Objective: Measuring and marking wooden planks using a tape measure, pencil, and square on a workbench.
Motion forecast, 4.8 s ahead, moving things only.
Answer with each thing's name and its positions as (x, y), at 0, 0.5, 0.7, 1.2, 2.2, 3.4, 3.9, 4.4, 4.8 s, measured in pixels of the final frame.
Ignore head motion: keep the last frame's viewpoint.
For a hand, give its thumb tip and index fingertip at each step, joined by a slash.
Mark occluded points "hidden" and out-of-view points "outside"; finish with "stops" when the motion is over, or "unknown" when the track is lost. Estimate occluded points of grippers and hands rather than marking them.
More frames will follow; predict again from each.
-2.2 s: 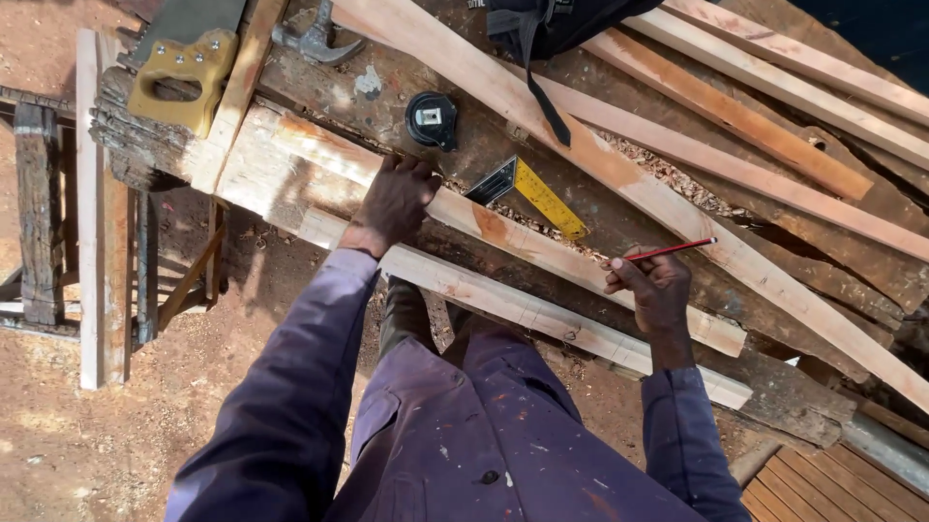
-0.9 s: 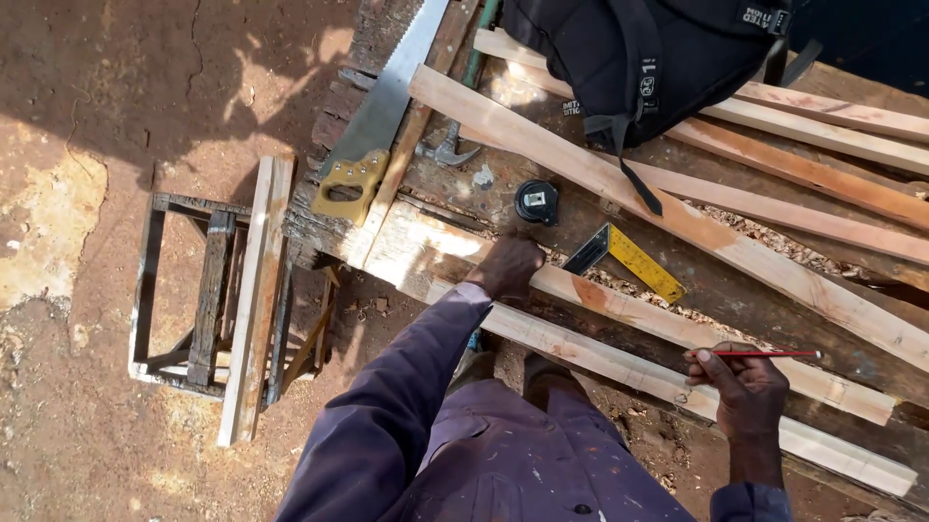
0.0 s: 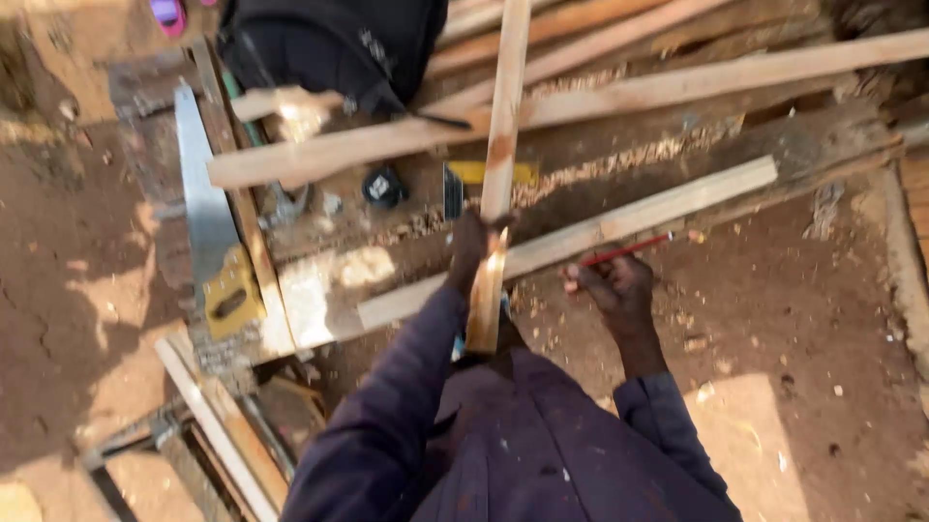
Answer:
red pencil: (624, 251) (605, 323) (604, 328) (602, 342) (592, 236) (568, 194) (536, 223) (537, 228) (538, 220)
wooden plank with orange-brown patch: (502, 138) (526, 145) (529, 142) (529, 144) (509, 136) (506, 130) (503, 139) stops
left hand: (514, 221)/(496, 224) (530, 304)/(528, 316) (539, 299)/(538, 314) (517, 303)/(530, 304) (504, 316)/(514, 301) (506, 313)/(514, 309) (497, 307)/(507, 325) (496, 299)/(500, 329) (495, 305)/(499, 332)
right hand: (569, 267)/(575, 262) (565, 326)/(570, 327) (563, 331)/(566, 333) (565, 336)/(567, 339) (549, 246)/(555, 246) (523, 209)/(528, 208) (509, 222)/(508, 222) (506, 229)/(505, 229) (509, 218)/(506, 219)

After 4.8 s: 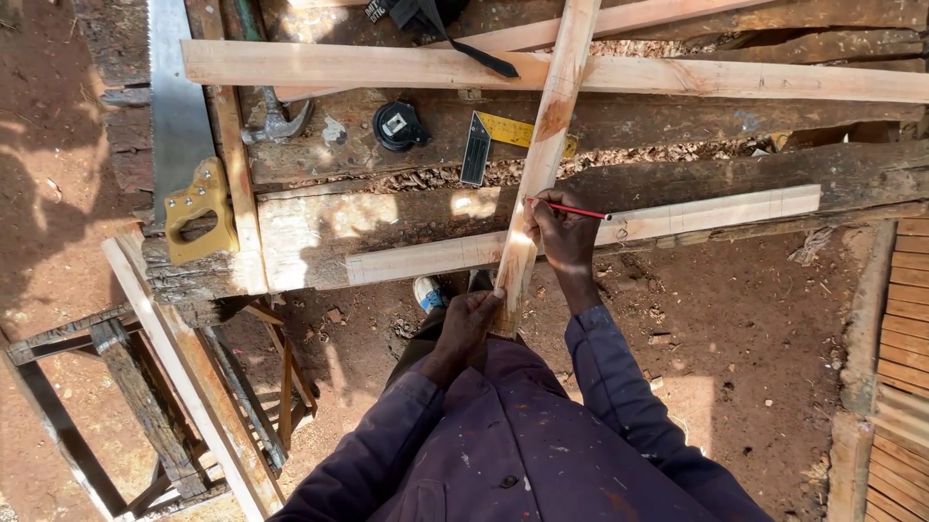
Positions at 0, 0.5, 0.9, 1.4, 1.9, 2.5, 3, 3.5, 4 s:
red pencil: (570, 209) (557, 339) (548, 341) (552, 340) (548, 338) (610, 238) (633, 11) (648, 45) (641, 95)
wooden plank with orange-brown patch: (556, 104) (557, 110) (554, 109) (559, 111) (553, 106) (524, 120) (528, 99) (532, 87) (537, 100)
left hand: (500, 291)/(500, 321) (498, 290)/(503, 313) (501, 292)/(500, 320) (500, 292)/(494, 329) (492, 290)/(495, 319) (424, 308)/(427, 328) (408, 296)/(417, 318) (441, 251)/(430, 275) (466, 264)/(463, 309)
right hand: (539, 198)/(535, 198) (515, 325)/(511, 321) (513, 329)/(508, 324) (511, 331)/(507, 328) (512, 328)/(506, 325) (559, 229)/(556, 227) (587, 25)/(584, 27) (606, 50)/(604, 49) (599, 99)/(597, 93)

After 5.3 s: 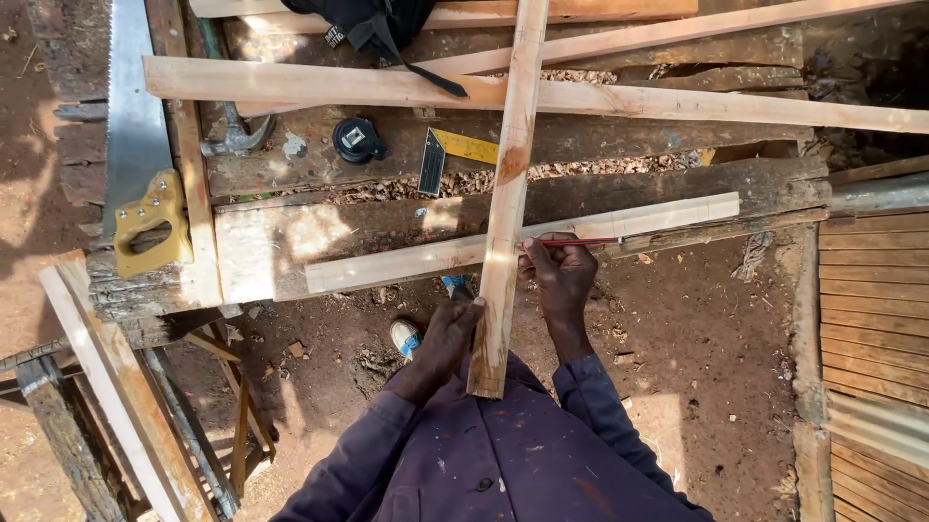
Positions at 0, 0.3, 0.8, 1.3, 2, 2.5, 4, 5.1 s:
red pencil: (573, 242) (581, 237) (587, 250) (586, 241) (583, 163) (565, 133) (623, 177) (786, 370)
wooden plank with orange-brown patch: (515, 138) (521, 135) (524, 140) (523, 140) (502, 146) (501, 139) (483, 113) (568, 150)
left hand: (482, 295)/(480, 341) (493, 291)/(499, 338) (507, 295)/(507, 340) (510, 292)/(507, 342) (469, 289)/(455, 323) (465, 290)/(453, 324) (418, 288)/(407, 290) (384, 245)/(371, 234)
right hand: (529, 240)/(535, 240) (535, 239)/(543, 239) (540, 249)/(546, 251) (542, 247)/(546, 248) (542, 159)/(540, 164) (527, 135)/(531, 135) (577, 180)/(574, 183) (721, 335)/(727, 338)

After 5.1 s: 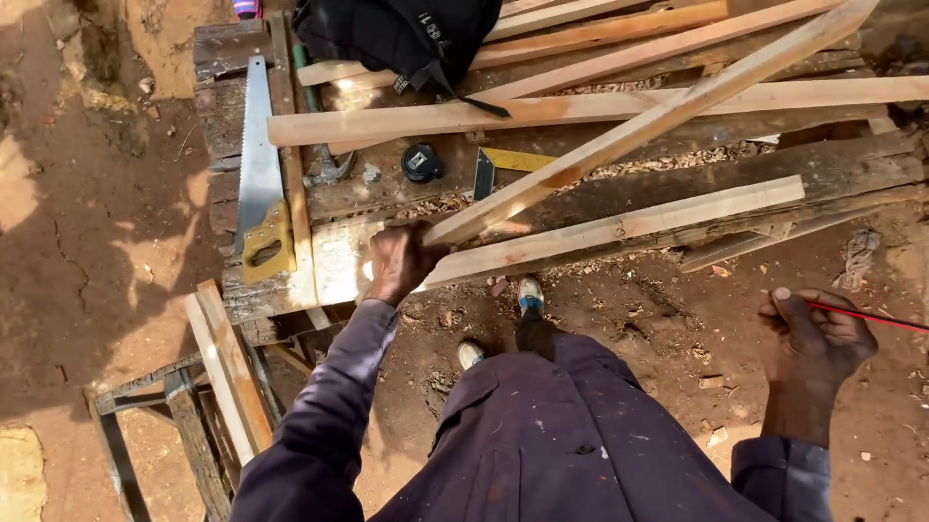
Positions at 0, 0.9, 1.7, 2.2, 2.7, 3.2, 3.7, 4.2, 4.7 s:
red pencil: (856, 313) (870, 226) (845, 186) (846, 154) (818, 158) (740, 103) (625, 142) (602, 146) (587, 135)
wooden plank with orange-brown patch: (610, 148) (599, 189) (557, 190) stops
pale wooden plank marked 3: (595, 232) (595, 232) (595, 229) (602, 229) (595, 232) (571, 234) (574, 232) (572, 228) (536, 247)
left hand: (446, 235)/(435, 230) (474, 233)/(449, 227) (494, 264)/(505, 238) (498, 263)/(509, 244) (497, 274)/(506, 244) (504, 255)/(503, 245) (508, 238)/(513, 239) (503, 223)/(514, 218) (509, 273)/(495, 233)
right hand: (778, 287)/(786, 291) (806, 218)/(820, 220) (787, 188)/(794, 189) (788, 159)/(796, 159) (774, 159)/(791, 163) (696, 124)/(699, 132) (591, 174)/(595, 176) (571, 182)/(576, 183) (574, 177)/(577, 177)

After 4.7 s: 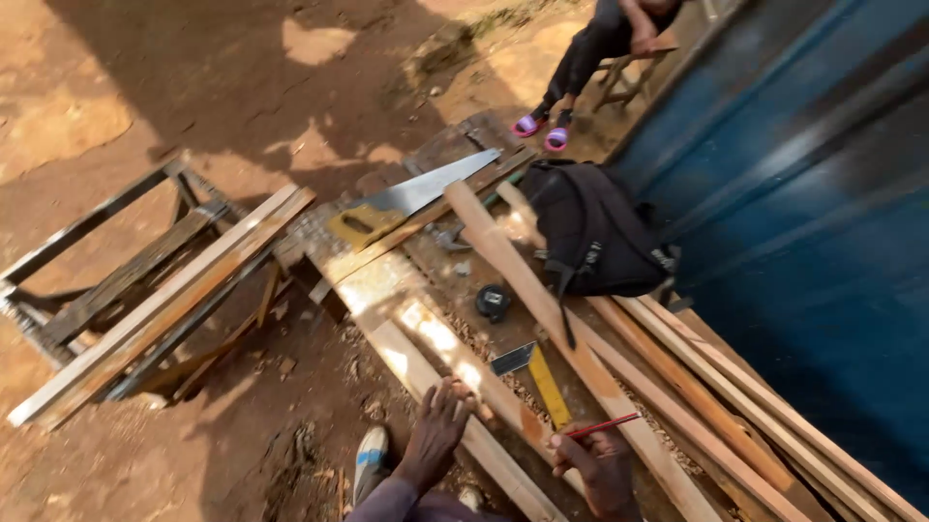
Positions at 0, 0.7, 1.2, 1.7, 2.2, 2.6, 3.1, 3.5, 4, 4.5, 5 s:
red pencil: (595, 428) (588, 447) (570, 432) (569, 440) (540, 429) (540, 433) (543, 441) (508, 388) (470, 359) (471, 361) (599, 484)
pale wooden plank marked 3: (479, 447) (494, 448) (500, 461) (517, 480) (504, 468) (505, 467) (506, 470) (498, 462) (495, 453) (496, 453) (502, 474)
left hand: (442, 435)/(470, 399) (523, 479)/(496, 487) (521, 473)/(484, 480) (543, 483)/(491, 493) (548, 483)/(487, 494) (548, 482)/(487, 491) (546, 484)/(486, 493) (545, 487)/(489, 493) (544, 485)/(488, 494) (547, 487)/(489, 494) (534, 484)/(492, 498)
right hand: (556, 439)/(557, 442) (554, 470)/(558, 481) (543, 456)/(550, 461) (544, 460)/(549, 459) (518, 454)/(522, 450) (519, 456)/(522, 453) (522, 462)/(526, 461) (481, 411)/(486, 408) (449, 382)/(454, 379) (450, 387)/(455, 384) (571, 504)/(577, 502)

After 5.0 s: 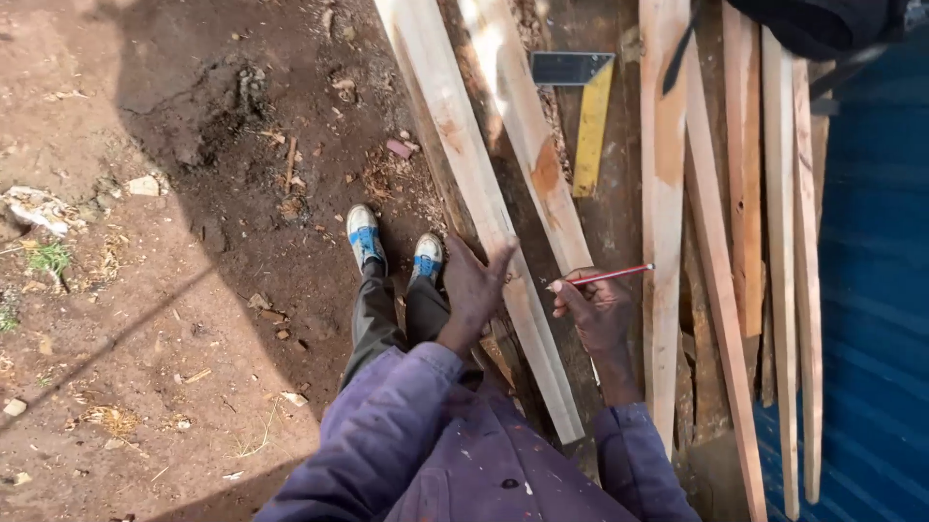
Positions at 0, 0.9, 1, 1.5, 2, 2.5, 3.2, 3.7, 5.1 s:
red pencil: (602, 276) (598, 307) (599, 307) (631, 404) (620, 397) (619, 394) (581, 419) (577, 431) (596, 281)
pale wooden plank marked 3: (491, 218) (517, 227) (520, 228) (513, 240) (510, 235) (509, 235) (539, 237) (560, 245) (549, 140)
left hand: (526, 245)/(465, 238) (543, 245)/(482, 244) (543, 247)/(482, 245) (539, 243)/(473, 234) (544, 248)/(476, 239) (541, 246)/(480, 243) (537, 240)/(484, 237) (541, 223)/(531, 226) unknown
right hand: (557, 281)/(565, 282) (563, 315)/(567, 316) (565, 316)/(569, 317) (597, 407)/(601, 409) (593, 402)/(594, 404) (590, 402)/(592, 402) (566, 413)/(596, 397) (580, 441)/(579, 403) (568, 297)/(613, 261)

